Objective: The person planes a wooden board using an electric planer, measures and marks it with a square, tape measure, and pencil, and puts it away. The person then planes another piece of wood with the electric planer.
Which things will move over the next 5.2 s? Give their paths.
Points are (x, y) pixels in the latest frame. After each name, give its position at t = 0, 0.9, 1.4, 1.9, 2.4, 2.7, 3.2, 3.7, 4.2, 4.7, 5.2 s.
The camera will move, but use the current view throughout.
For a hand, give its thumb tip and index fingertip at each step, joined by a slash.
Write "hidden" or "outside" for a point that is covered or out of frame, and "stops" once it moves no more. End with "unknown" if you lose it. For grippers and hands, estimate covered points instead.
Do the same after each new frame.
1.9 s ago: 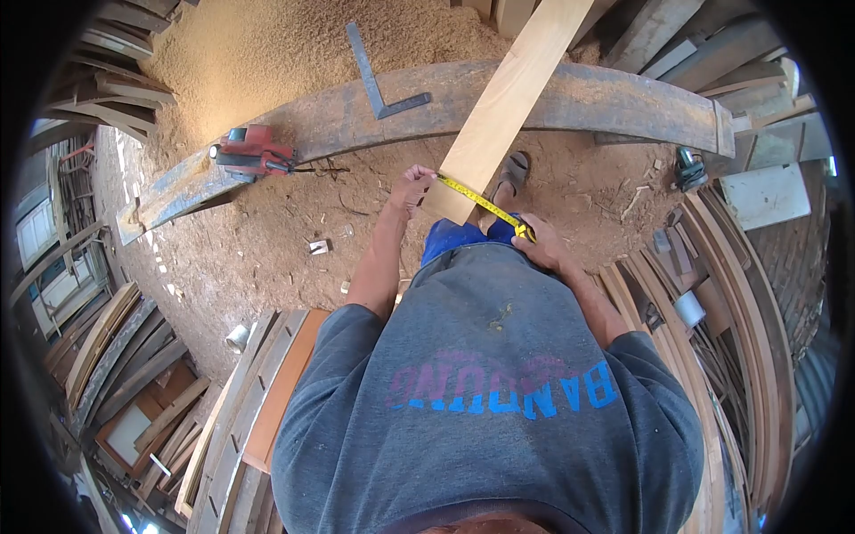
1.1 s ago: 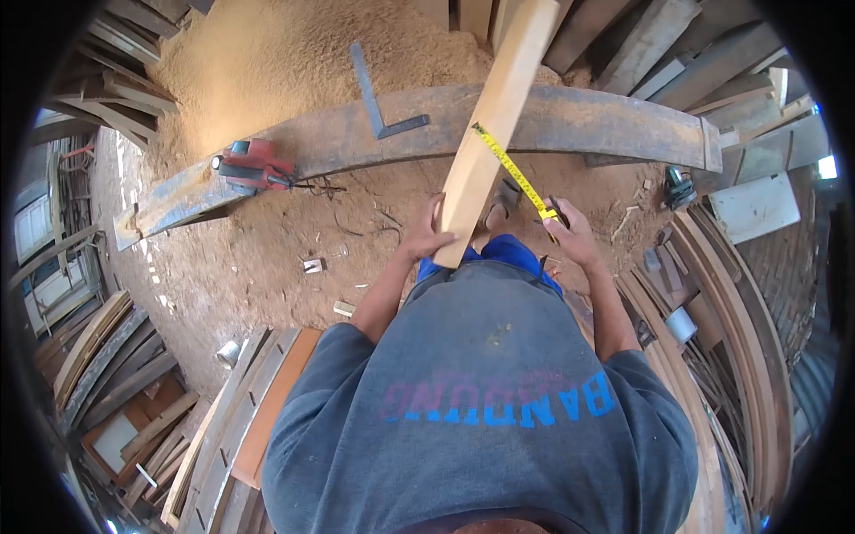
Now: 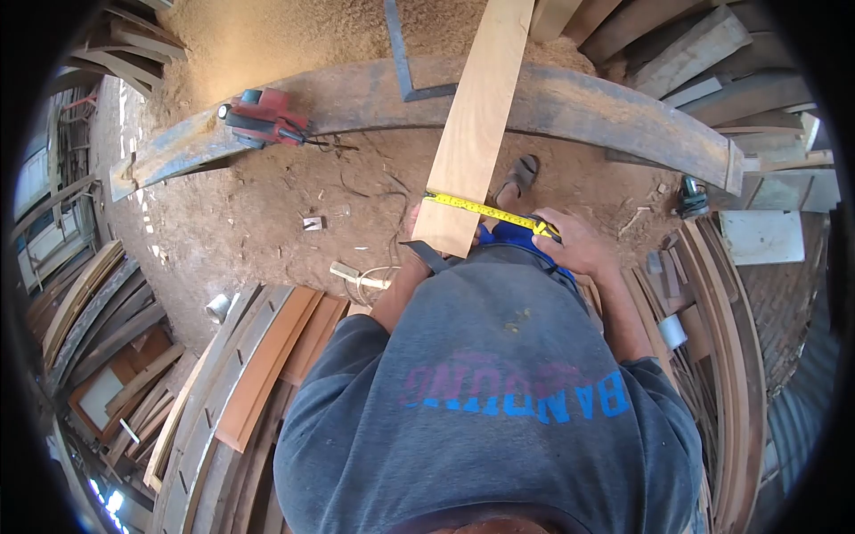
pale planed wooden board: (481, 113) (476, 106) (515, 102) (527, 115) (509, 125) stops
yellow tape measure: (546, 231) (569, 186) (607, 106) (601, 111) stops
dark pencil: hidden hidden (614, 109) (525, 134) (428, 192) (401, 205) (404, 206) (403, 203) (405, 202) (403, 210) (533, 135)
left hand: (424, 200)/(471, 203) (399, 190)/(430, 183) (424, 211)/(417, 157) (427, 214)/(423, 161) (389, 199)/(403, 190) (374, 207)/(403, 190) (375, 207)/(404, 190) (377, 207)/(404, 190) (377, 206)/(403, 189) (377, 205)/(405, 189) (387, 190)/(391, 190)
right hand: (539, 242)/(540, 220) (562, 191)/(567, 172) (593, 104)/(623, 110) (514, 125)/(507, 127) (420, 196)/(419, 188) (393, 209)/(391, 201) (395, 210)/(395, 204) (395, 209)/(393, 199) (396, 208)/(395, 200) (393, 215)/(396, 209) (517, 130)/(526, 118)

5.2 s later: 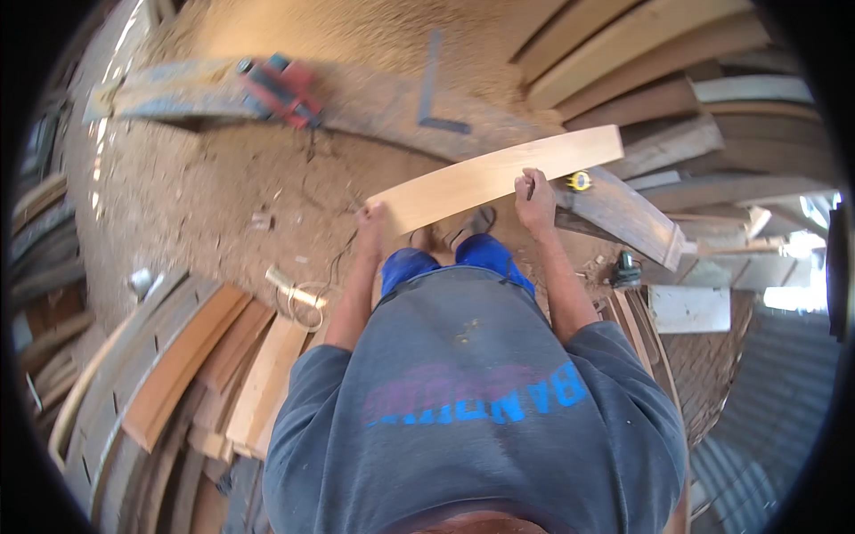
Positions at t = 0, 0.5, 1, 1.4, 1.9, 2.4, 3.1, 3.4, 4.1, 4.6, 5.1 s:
pale planed wooden board: (497, 174) (512, 167) (515, 168) (515, 168) (532, 163) (536, 163) (569, 158) (593, 151) (593, 151) (593, 151) (582, 155)
yellow tape measure: (580, 182) (580, 179) (587, 200) (589, 196) (621, 198) (619, 199) (617, 200) (613, 203) (613, 203) (612, 203) (619, 203)
dark pencil: (530, 187) (600, 188) hidden hidden hidden hidden (626, 194) stops
left hand: (375, 202)/(373, 204) (411, 183)/(377, 158) (570, 188)/(564, 198) (589, 187)/(586, 192) (573, 157)/(571, 117) (561, 177)/(572, 138) (579, 150)/(575, 128) (591, 127)/(585, 125) (594, 127)/(590, 128) (593, 128)/(589, 128) (545, 186)/(550, 134)
right hand: (520, 180)/(528, 171) (571, 185)/(598, 180) (594, 211)/(583, 188) (596, 193)/(595, 181) (623, 199)/(621, 190) (622, 198)/(623, 188) (619, 199)/(617, 191) (620, 200)/(619, 191) (617, 199)/(620, 191) (615, 200)/(620, 190) (622, 200)/(624, 193)

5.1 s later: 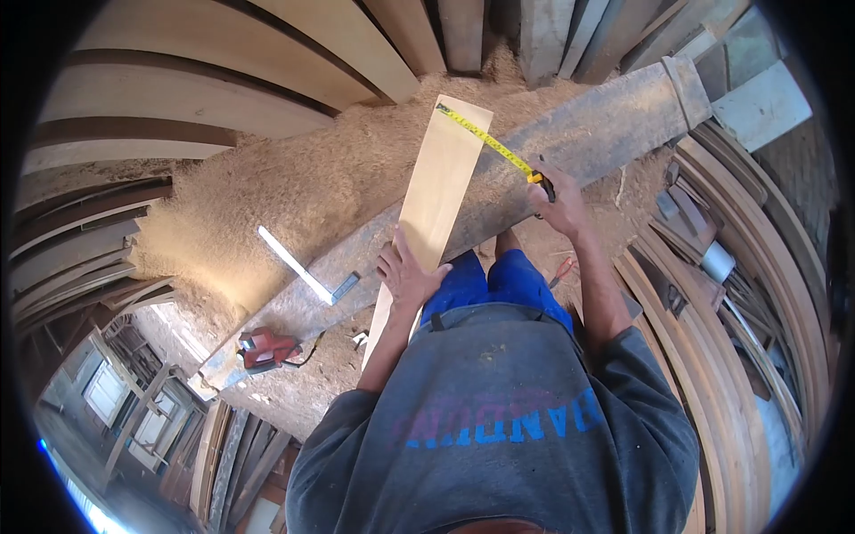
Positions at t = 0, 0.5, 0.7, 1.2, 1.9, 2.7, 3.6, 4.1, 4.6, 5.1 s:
pale planed wooden board: (429, 220) (406, 243) hidden hidden hidden (412, 260) (430, 219) (433, 205) stops
yellow tape measure: (541, 182) (572, 176) (569, 190) (530, 186) (538, 184) (555, 184) (532, 139) stops
dark pencil: (542, 163) (566, 150) (559, 156) (518, 153) (530, 149) (550, 153) (532, 118) (530, 114) stops
left hand: (443, 265)/(391, 224) (366, 291)/(403, 273) unknown
right hand: (534, 189)/(534, 165) (568, 187)/(563, 161) (570, 205)/(559, 171) (528, 204)/(512, 172) (537, 204)/(524, 163) (552, 203)/(542, 168) (531, 146)/(527, 127) (529, 139)/(522, 119) stops

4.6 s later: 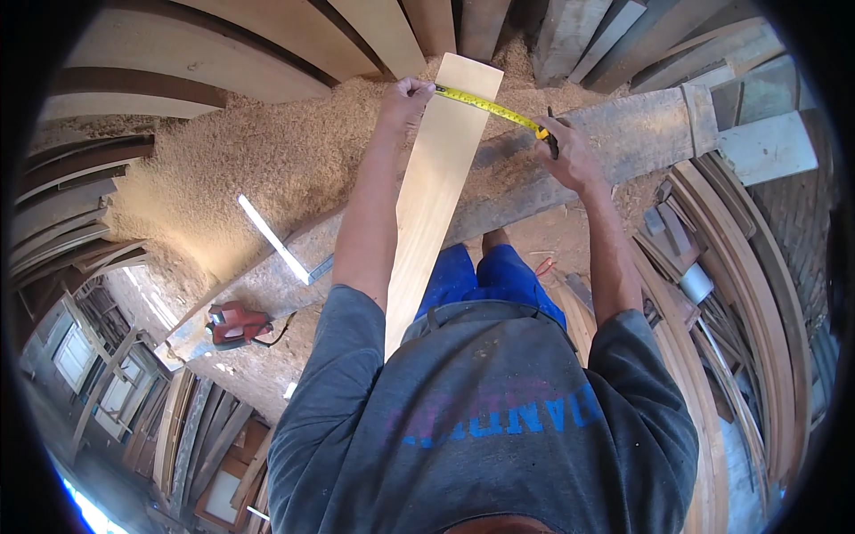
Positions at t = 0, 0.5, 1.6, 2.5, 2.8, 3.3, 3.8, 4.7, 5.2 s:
pale planed wooden board: (429, 194) (429, 194) (427, 213) (409, 222) (407, 221) (418, 236) (426, 218) (441, 203) outside
yellow tape measure: (545, 136) (545, 138) (578, 120) (579, 157) stops
dark pencil: (550, 115) (552, 113) hidden hidden hidden hidden (531, 170) stops
left hand: (433, 86)/(431, 88) (433, 86)/(430, 91) (365, 357)/(374, 341) (350, 348)/(368, 343) (349, 344)/(364, 345) (355, 353)/(365, 335) (371, 329)/(352, 319) (410, 341)/(381, 322) (378, 278)/(326, 245)
right hand: (543, 145)/(538, 121) (541, 145)/(540, 118) (565, 125)/(570, 105) (477, 55)/(482, 54) (472, 51)/(479, 52) (503, 107)/(521, 103) (530, 193)/(536, 168) (491, 81)/(479, 91) unknown

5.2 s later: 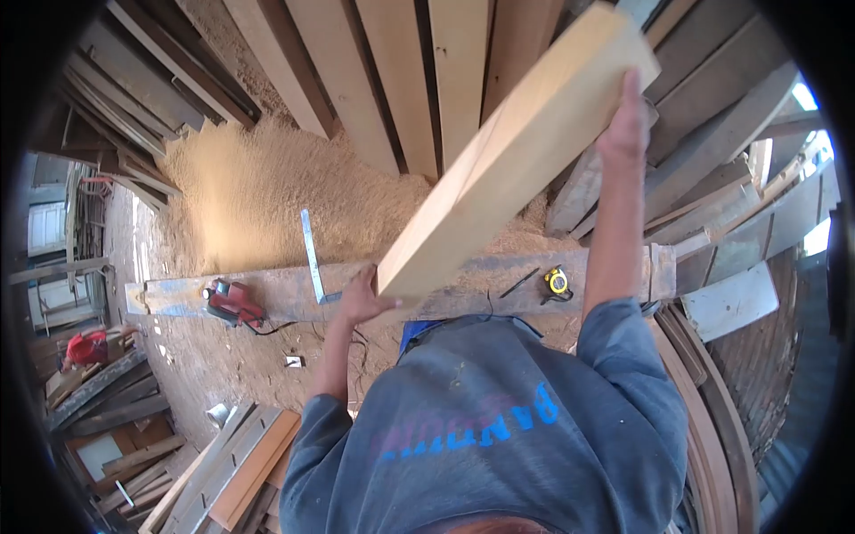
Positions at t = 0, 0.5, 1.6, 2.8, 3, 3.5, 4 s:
pale planed wooden board: (514, 154) (503, 128) (462, 209) (468, 200) (474, 197) (468, 195) (529, 188)
rough grey-brown timber piece: (554, 123) (554, 123) (543, 132) (570, 198) (574, 189) (582, 176) (579, 172)
left hand: (399, 302)/(372, 267) (430, 213)/(396, 178) (434, 228)/(429, 198) (454, 209)/(451, 175) (465, 207)/(460, 172) (465, 207)/(443, 170) (534, 201)/(527, 173)
right hand: (633, 71)/(610, 56) (524, 98)/(542, 70) (570, 96)/(584, 75) (607, 197)/(619, 163) (607, 182)/(622, 146) (622, 152)/(641, 133) (620, 152)/(640, 135)

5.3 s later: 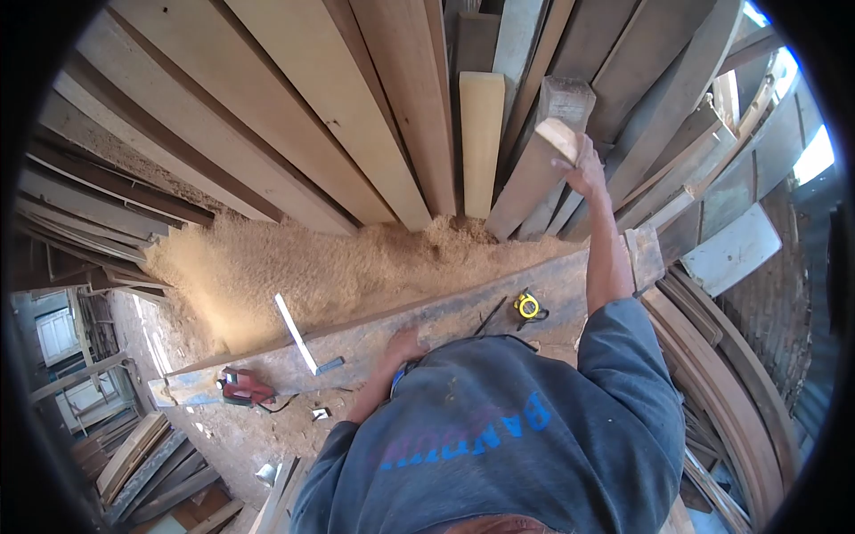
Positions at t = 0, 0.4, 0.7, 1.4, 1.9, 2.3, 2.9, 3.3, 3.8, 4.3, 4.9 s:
rough grey-brown timber piece: (529, 180) (505, 216) (480, 252) (495, 210) (505, 210) (488, 207) (464, 241) (454, 274) (451, 288) (401, 363) (384, 430)
left hand: (430, 347)/(419, 321) (452, 300)/(431, 268) (455, 269)/(448, 214) (489, 224)/(469, 173) (494, 222)/(505, 170) (481, 222)/(481, 169) (441, 259)/(448, 209) (427, 309)/(437, 276) (426, 321)/(437, 284) (392, 398)/(375, 367) (394, 474)/(372, 478)
right hand: (554, 163)/(581, 133) (509, 234)/(538, 198) (486, 281)/(508, 241) (506, 227)/(526, 182) (524, 206)/(525, 172) (568, 117)/(576, 85) (534, 171)/(547, 155) (491, 273)/(496, 264) (464, 316)/(466, 267) (430, 353)/(411, 321) (404, 456)/(378, 453)

